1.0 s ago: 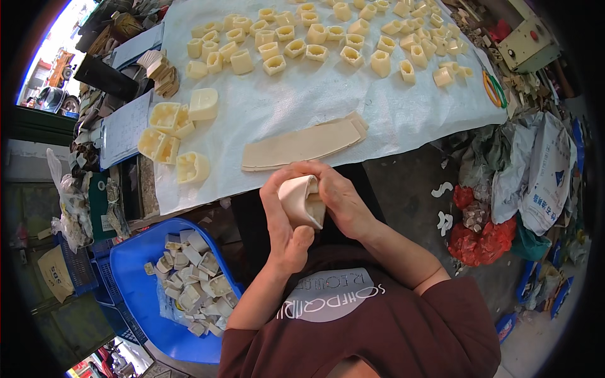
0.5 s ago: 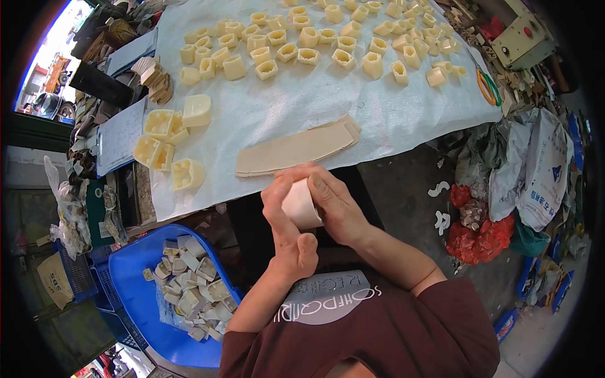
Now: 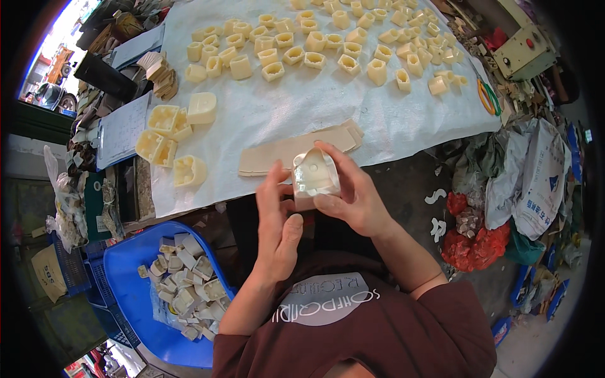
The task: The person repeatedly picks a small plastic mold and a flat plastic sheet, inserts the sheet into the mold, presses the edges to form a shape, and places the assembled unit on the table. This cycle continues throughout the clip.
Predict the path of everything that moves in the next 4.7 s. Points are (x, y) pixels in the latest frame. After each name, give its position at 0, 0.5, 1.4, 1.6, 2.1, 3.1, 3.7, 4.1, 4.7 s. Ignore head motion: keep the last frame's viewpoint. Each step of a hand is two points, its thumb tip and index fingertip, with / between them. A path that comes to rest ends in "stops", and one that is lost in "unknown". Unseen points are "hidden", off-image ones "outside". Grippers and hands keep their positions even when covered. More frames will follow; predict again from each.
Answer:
cream mold wrapped in beige sheet: (315, 179) (300, 198) (309, 207) (301, 201) (218, 216) hidden hidden hidden hidden
flat beige sheet strip: (297, 148) (297, 148) (297, 148) (297, 148) (297, 148) (294, 149) (295, 151) (295, 150) (403, 107)
left hand: (299, 214)/(273, 165) (297, 204)/(289, 172) (314, 212)/(307, 178) (287, 192)/(292, 175) (192, 224)/(196, 202) (250, 197)/(249, 183) (259, 198)/(257, 188) (260, 198)/(258, 181) (255, 186)/(249, 163)
right hand: (312, 206)/(313, 152) (312, 207)/(297, 171) (311, 193)/(291, 192) (316, 192)/(293, 177) (299, 190)/(295, 166) (288, 167)/(288, 160) (279, 170)/(285, 162) (287, 169)/(286, 163) (416, 97)/(433, 86)

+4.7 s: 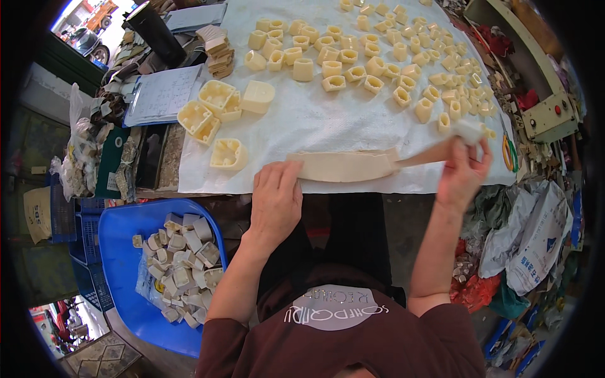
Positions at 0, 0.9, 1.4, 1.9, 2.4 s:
pale yellow plastic mold: (228, 154) (306, 193) (309, 221) (314, 226) (315, 223)
flat beige sheet strip: (442, 148) (371, 210) (346, 234) (345, 234) (343, 228)
left hand: (293, 186)/(295, 162) (305, 220)/(293, 168) (318, 236)/(318, 209) (317, 243)/(325, 214) (321, 245)/(325, 220)
right hand: (457, 142)/(472, 137) (379, 223)/(355, 188) (340, 239)/(348, 228) (335, 237)/(352, 232) (338, 238)/(354, 227)

